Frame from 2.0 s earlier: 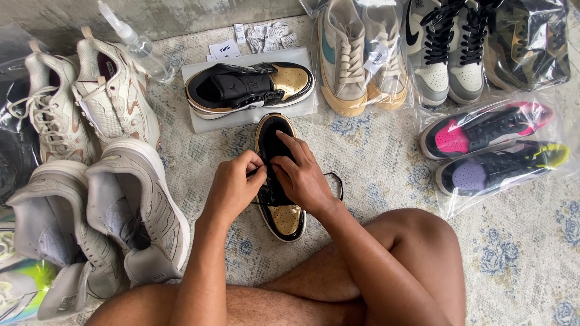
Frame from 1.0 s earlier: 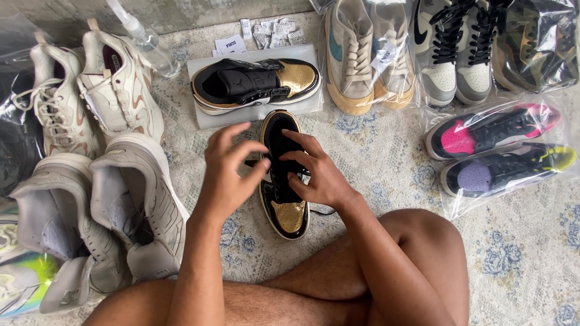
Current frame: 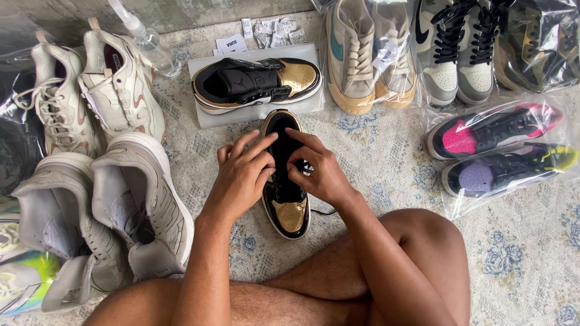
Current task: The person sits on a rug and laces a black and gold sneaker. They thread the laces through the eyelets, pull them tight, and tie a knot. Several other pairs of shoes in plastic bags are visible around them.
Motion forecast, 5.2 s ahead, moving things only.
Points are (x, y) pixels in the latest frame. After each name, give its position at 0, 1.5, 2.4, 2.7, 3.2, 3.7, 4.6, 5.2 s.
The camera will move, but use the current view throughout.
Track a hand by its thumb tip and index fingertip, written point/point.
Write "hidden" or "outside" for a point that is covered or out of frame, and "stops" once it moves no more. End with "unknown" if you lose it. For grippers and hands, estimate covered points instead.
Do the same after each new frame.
black and gold sneaker: (285, 176) (284, 175) (285, 175) (284, 175) (284, 175) (281, 178) (294, 151) (280, 177)
black shoelace: (283, 181) (281, 181) (283, 182) (283, 182) (285, 184) (283, 182) (295, 185) (283, 193)
left hand: (273, 170)/(271, 171) (267, 169)/(268, 169) (267, 169)/(267, 170) (267, 169)/(267, 170) (275, 148)/(248, 132) (258, 157)/(261, 168) (272, 170)/(272, 141) (263, 159)/(263, 157)
right hand: (291, 167)/(293, 164) (283, 163)/(284, 159) (288, 160)/(287, 155) (292, 159)/(292, 157) (285, 158)/(285, 144) (292, 148)/(303, 127) (310, 170)/(324, 100) (299, 159)/(296, 125)

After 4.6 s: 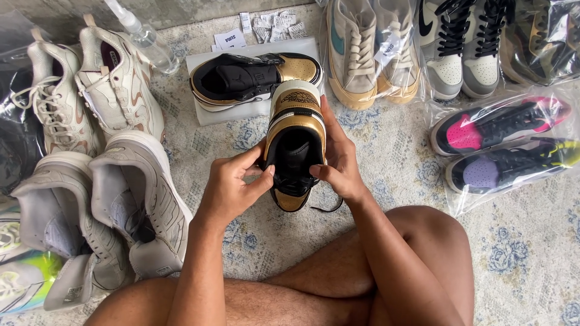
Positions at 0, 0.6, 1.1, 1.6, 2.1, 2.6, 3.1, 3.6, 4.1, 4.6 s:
black and gold sneaker: (294, 149) (280, 176) (281, 179) stops
black shoelace: (295, 185) (284, 192) (284, 190) (282, 191) (284, 190) (287, 190) (288, 191) (291, 191) stops
left hand: (272, 169)/(272, 139) (262, 157)/(263, 155) (266, 154)/(262, 148) (277, 183)/(272, 177) (274, 179)/(271, 180) (284, 176)/(280, 171) (284, 179)/(284, 174) stops
right hand: (310, 169)/(325, 97) (300, 157)/(296, 122) (298, 147)/(300, 123) (279, 167)/(277, 159) (282, 160)/(283, 158) (292, 169)/(298, 140) (290, 188)/(308, 129) (305, 184)/(305, 128) (307, 184)/(304, 130) (302, 187)/(304, 131)

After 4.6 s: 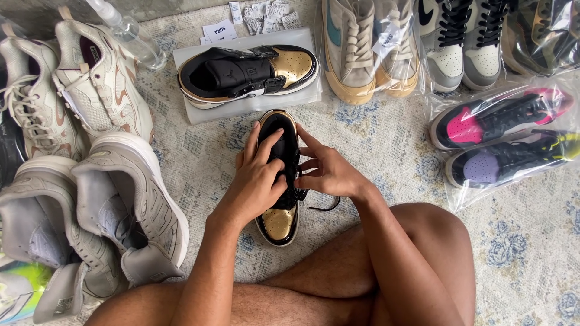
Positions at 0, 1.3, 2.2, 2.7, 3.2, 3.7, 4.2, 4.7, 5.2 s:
black shoelace: (290, 188) (282, 189) (273, 175) (272, 179) (266, 183) (267, 184) (264, 183) (260, 178) (269, 178)
left hand: (282, 178)/(281, 172) (270, 172)/(271, 173) (265, 170)/(261, 171) (249, 170)/(251, 171) (249, 176)/(254, 173) (251, 180)/(252, 179) (249, 172)/(249, 167) (254, 161)/(259, 175) (271, 190)/(275, 175)
right hand: (298, 185)/(299, 127) (283, 179)/(297, 111) (281, 181)/(283, 175) (281, 187)/(286, 189) (252, 195)/(266, 179) (258, 190)/(264, 177) (257, 189)/(263, 191) (258, 187)/(260, 186) (270, 167)/(261, 174)

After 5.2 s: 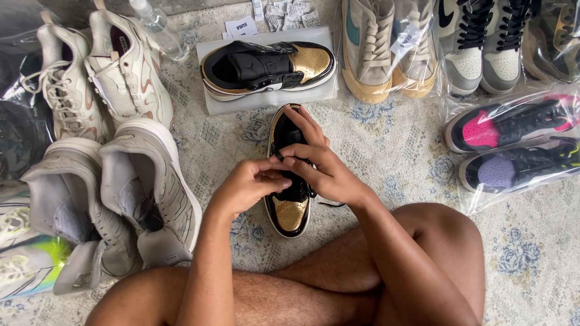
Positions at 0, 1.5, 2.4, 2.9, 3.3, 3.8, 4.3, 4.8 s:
black shoelace: (285, 170) (273, 165) (279, 170) (280, 174) (282, 173) (283, 175) (282, 170) (286, 178)
left hand: (286, 183)/(290, 169) (250, 149)/(257, 167) (262, 153)/(268, 167) (267, 152)/(275, 163) (270, 157)/(278, 165) (272, 158)/(280, 168) (272, 158)/(279, 167) (258, 166)/(276, 139)
right hand: (288, 159)/(278, 166) (288, 162)/(287, 159) stops

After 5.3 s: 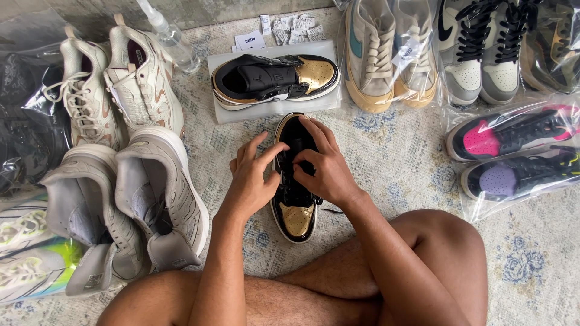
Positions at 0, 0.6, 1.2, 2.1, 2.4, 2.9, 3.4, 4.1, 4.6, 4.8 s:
black shoelace: (293, 182) (295, 180) (297, 180) (304, 174) (315, 173) (317, 160) (318, 173) (313, 165) (304, 169) (292, 180)
left hand: (275, 174)/(287, 146) (287, 171)/(288, 148) (288, 174)/(285, 163) (288, 152)/(277, 159) (287, 155)/(285, 165) (283, 183)/(283, 181) (276, 170)/(290, 145) (287, 168)/(285, 163) (295, 173)/(293, 166) (278, 168)/(291, 175)
right hand: (295, 166)/(296, 161) (297, 164)/(298, 162) (298, 157)/(303, 163) (306, 145)/(309, 156) (318, 136)/(318, 153) (361, 124)/(356, 141) (355, 122)/(351, 133) (320, 161)/(331, 153) (315, 164)/(324, 164) (287, 187)/(290, 198)

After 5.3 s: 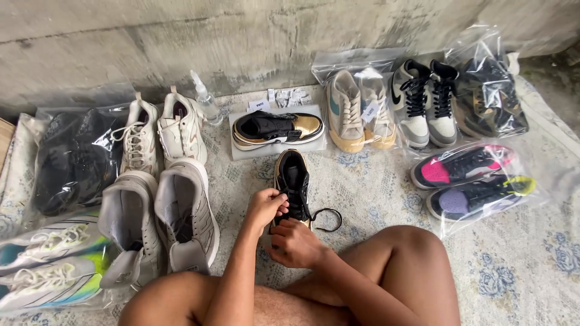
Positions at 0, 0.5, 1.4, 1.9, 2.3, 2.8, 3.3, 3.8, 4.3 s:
black shoelace: (293, 206) (295, 207) (302, 173) (311, 160) (309, 154) (310, 146) (312, 140) (325, 165) (328, 156)
left hand: (284, 198)/(286, 201) (285, 194)/(288, 197) (299, 160)/(304, 166) (309, 129)/(321, 132) (298, 125)/(309, 107) (304, 117)/(301, 89) (318, 104)/(296, 72) (298, 108)/(290, 90) (314, 176)/(305, 163)
right hand: (270, 248)/(275, 245) (305, 200)/(315, 196) (311, 153)/(304, 166) (319, 125)/(306, 136) (316, 125)/(310, 112) (318, 124)/(326, 94) (323, 116)/(327, 94) (332, 114)/(338, 97) (355, 96)/(352, 82)

